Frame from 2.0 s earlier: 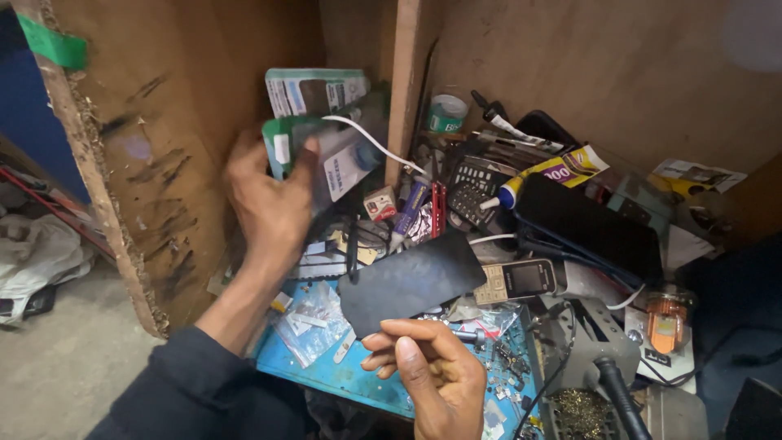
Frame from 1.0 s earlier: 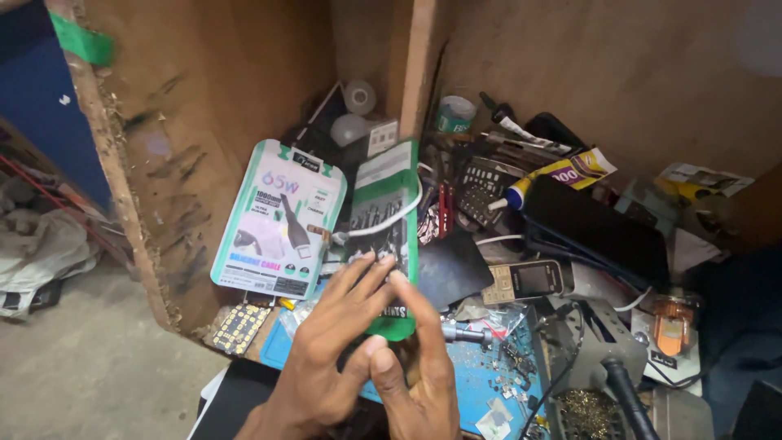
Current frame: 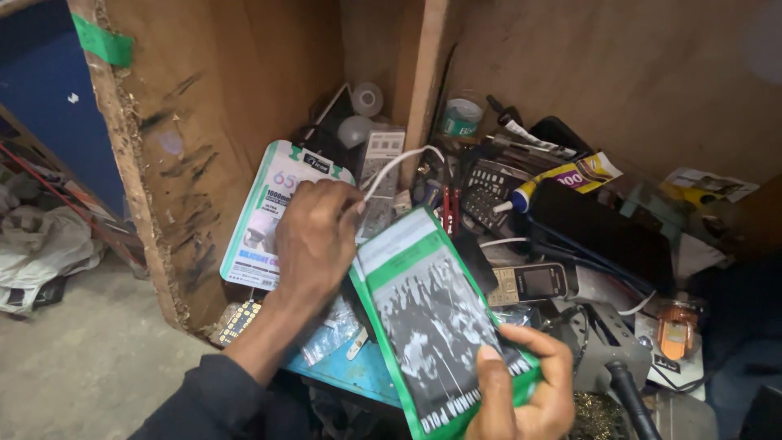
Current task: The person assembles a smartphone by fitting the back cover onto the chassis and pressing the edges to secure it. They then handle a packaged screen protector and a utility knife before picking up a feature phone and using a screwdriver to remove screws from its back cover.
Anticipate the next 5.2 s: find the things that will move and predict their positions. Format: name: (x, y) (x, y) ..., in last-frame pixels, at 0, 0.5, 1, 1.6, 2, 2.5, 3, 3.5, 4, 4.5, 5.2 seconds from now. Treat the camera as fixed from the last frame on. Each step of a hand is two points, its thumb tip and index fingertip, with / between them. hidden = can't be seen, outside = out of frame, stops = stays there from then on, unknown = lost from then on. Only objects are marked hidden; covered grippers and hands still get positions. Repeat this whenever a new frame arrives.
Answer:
green plastic pouch: (437, 328) (462, 299) (376, 269) (385, 285) (345, 348) (367, 343) (398, 350) (403, 354) (404, 339) (406, 304) (384, 297)
dark gray phone case: hidden hidden hidden hidden (351, 342) (363, 350) (394, 356) (397, 360) (388, 350) (390, 302) (372, 294)
left hand: (357, 208)/(356, 198) (321, 221)/(332, 211) (340, 274)/(342, 242) (330, 267)/(362, 267) (307, 354)/(354, 288) (329, 333)/(330, 324) (322, 329)/(366, 307) (333, 353)/(369, 319) (340, 333)/(348, 314) (448, 343)/(421, 318) (453, 352)/(428, 355)
right hand: (492, 358)/(507, 337) (531, 363)/(562, 341) (419, 333)/(434, 301) (453, 328)/(443, 318) (440, 362)/(446, 352) (484, 331)/(492, 279) (484, 330)/(517, 297) (481, 328)/(514, 301) (503, 333)/(485, 323) (487, 352)/(493, 357) (470, 383)/(469, 373)

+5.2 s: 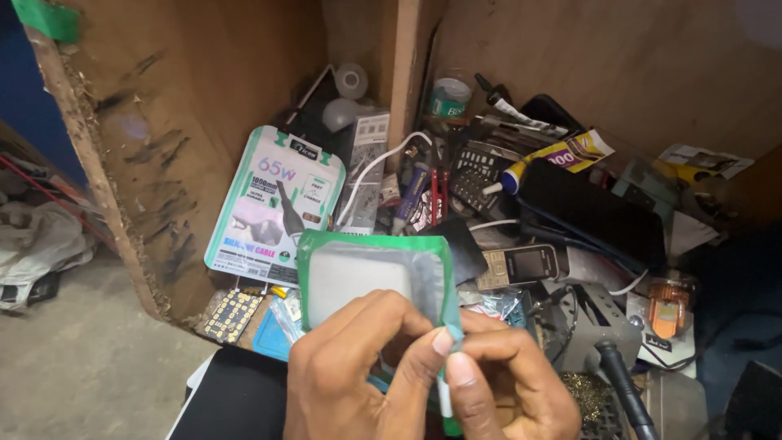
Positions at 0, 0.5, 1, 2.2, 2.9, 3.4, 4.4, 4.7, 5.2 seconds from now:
green plastic pouch: (373, 284) (373, 279) (374, 287) (417, 295) (358, 263) (372, 223) (337, 242) (325, 244) (331, 236)
dark gray phone case: (360, 281) (357, 282) (357, 285) (409, 292) (470, 288) (452, 335) (475, 338) (481, 340) (487, 337)
left hand: (441, 337)/(417, 341) (458, 349)/(431, 344) (432, 347)/(406, 351) (315, 242)/(295, 205) (221, 237)/(244, 241) (256, 251)/(310, 207) (319, 259)/(333, 232) (298, 251)/(320, 237) (353, 261)/(349, 225)
right hand: (461, 367)/(461, 357) (468, 343)/(472, 343) (494, 328)/(492, 332) (484, 344)/(494, 313) (561, 333)/(563, 314) (494, 382)/(503, 360) (515, 329)/(538, 306) (547, 333)/(562, 311) (552, 331)/(565, 310)

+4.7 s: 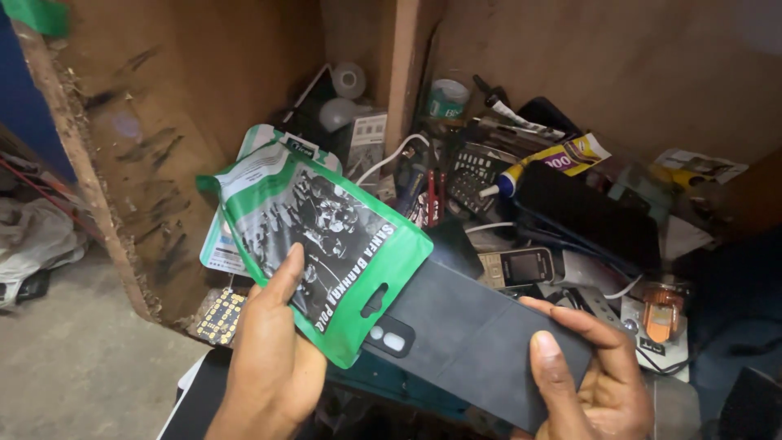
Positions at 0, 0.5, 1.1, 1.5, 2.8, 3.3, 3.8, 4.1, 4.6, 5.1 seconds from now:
green plastic pouch: (320, 244) (326, 237) (398, 280) (377, 269) (423, 357) (359, 331) (356, 345) (341, 332) (294, 245) (351, 161)
dark gray phone case: (477, 342) (482, 339) hidden hidden hidden (354, 344) (354, 357) (341, 344) (298, 249) hidden
left hand: (293, 252)/(316, 238) (348, 263)/(345, 226) (462, 341)/(451, 297) (415, 313)/(407, 282) (436, 359)/(428, 322) (328, 239)/(339, 248) (356, 267)/(351, 277) (326, 248)/(326, 247) (297, 234)/(281, 194) (379, 67)/(361, 42)
right hand: (542, 336)/(557, 314) (547, 334)/(560, 313) (529, 340)/(534, 299) (494, 319)/(485, 271) (484, 338)/(486, 329) (435, 329)/(426, 297) (402, 344)/(392, 339) (384, 373)/(376, 335) (435, 318)/(424, 294) (429, 321)/(415, 301)

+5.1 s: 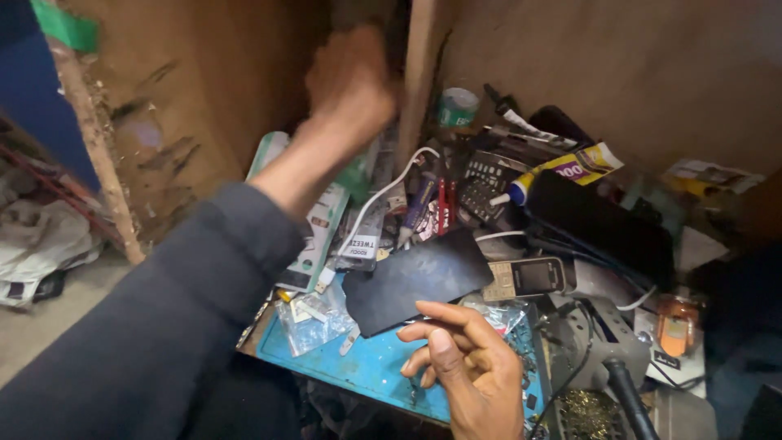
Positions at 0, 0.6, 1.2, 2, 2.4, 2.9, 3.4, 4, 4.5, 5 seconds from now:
green plastic pouch: (360, 169) (377, 129) (377, 129) (377, 129) (382, 141) (346, 139) stops
65W cable package: (305, 232) (305, 232) (290, 195) (379, 100) (389, 81) (309, 114) stops
black smartphone: (319, 114) (319, 114) (319, 114) (319, 114) (319, 114) (319, 114) (317, 140) (264, 185) (428, 280) (421, 194)
left hand: (390, 77)/(372, 53) (265, 240)/(253, 229) (288, 278)/(257, 241) (339, 197)/(344, 137) (361, 170)/(368, 137) (349, 184)/(328, 153) (331, 175)/(331, 152) (218, 254)/(191, 214) (382, 335)/(348, 276) (382, 250)/(379, 233)
right hand: (438, 330)/(424, 309) (419, 331)/(405, 313) (404, 337)/(389, 322) (398, 338)/(383, 322) (393, 340)/(378, 326) (401, 340)/(386, 324) (398, 342)/(383, 326) (404, 338)/(388, 323) (413, 327)/(428, 301) (436, 321)/(456, 287)

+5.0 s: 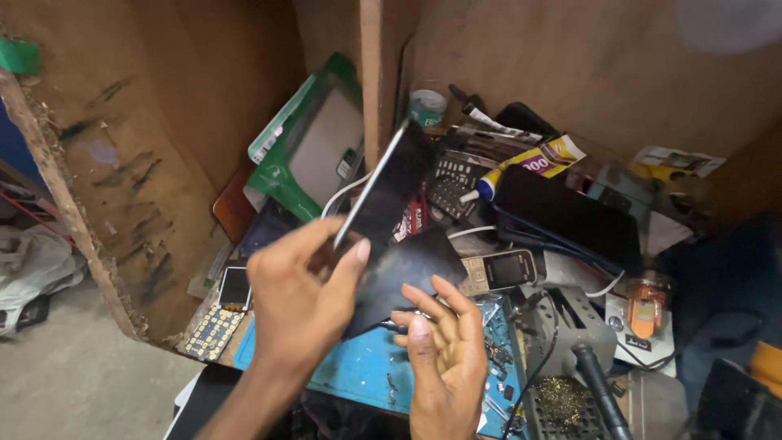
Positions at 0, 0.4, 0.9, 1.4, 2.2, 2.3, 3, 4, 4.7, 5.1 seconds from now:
black smartphone: (385, 196) (436, 131) (447, 126) (453, 133) (443, 146) stops
flat black phone panel: (409, 275) (409, 275) (409, 275) (409, 275) (409, 275) (409, 275) (409, 275) (396, 284) (337, 312) (337, 358)
red-handled snips: (417, 196) (417, 196) (417, 196) (417, 196) (417, 196) (414, 198) (386, 218) (442, 325) (441, 336) (427, 348)
left hand: (360, 252)/(356, 236) (409, 167)/(409, 160) (408, 153)/(416, 140) (404, 173)/(410, 138) (409, 231)/(414, 220) (412, 234)/(410, 223) (372, 257)/(370, 245) (365, 317)/(341, 265) (290, 378)/(298, 366) (262, 352)/(268, 326)
right hand: (418, 319)/(438, 285) (412, 320)/(419, 289) (399, 325)/(397, 299) (398, 327)/(392, 305) (398, 330)/(393, 292) (387, 331)/(391, 290) (396, 325)/(417, 289) (451, 318)/(450, 304) (439, 321)/(435, 293) (403, 351)/(411, 317)

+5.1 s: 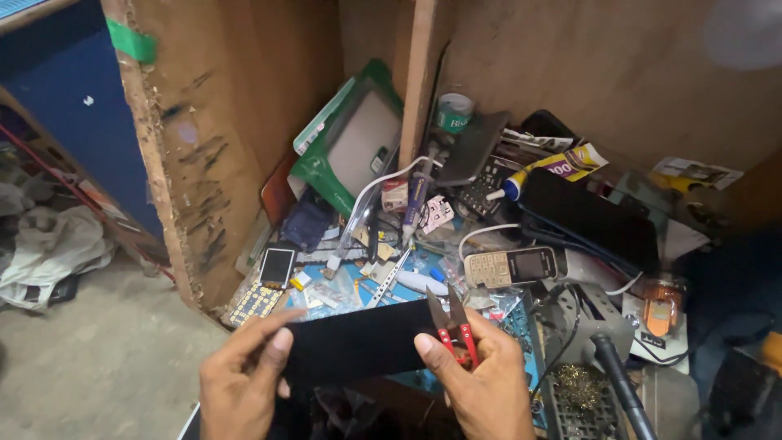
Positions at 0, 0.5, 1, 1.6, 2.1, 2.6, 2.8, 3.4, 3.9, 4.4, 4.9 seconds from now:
flat black phone panel: (360, 342) (293, 205) (354, 142) (361, 158) stops
red-handled snips: (455, 330) (500, 321) (503, 328) (494, 324) (476, 318) (461, 313) (446, 320) (366, 319) (343, 301) (337, 291) (337, 291)
perforated metal tweezers: (391, 276) (391, 276) (391, 276) (385, 285) (348, 300) (345, 294) (346, 275) (338, 278) (338, 278) (338, 278) hidden
left hand: (285, 336)/(291, 312) (284, 261)/(271, 270) (339, 171)/(315, 160) (384, 320)/(370, 290) (316, 341)/(307, 329) (313, 318)/(308, 304) (326, 298)/(317, 282) (327, 340)/(318, 318) (320, 329)/(312, 306) (371, 328)/(373, 306) (396, 313)/(406, 294)
right hand: (421, 341)/(429, 310) (478, 309)/(472, 297) (496, 309)/(477, 302) (510, 314)/(505, 277) (479, 316)/(485, 290) (443, 322)/(470, 275) (433, 323)/(456, 279) (420, 325)/(434, 289) (538, 325)/(536, 299) (616, 367)/(602, 345) (560, 343)/(555, 332)

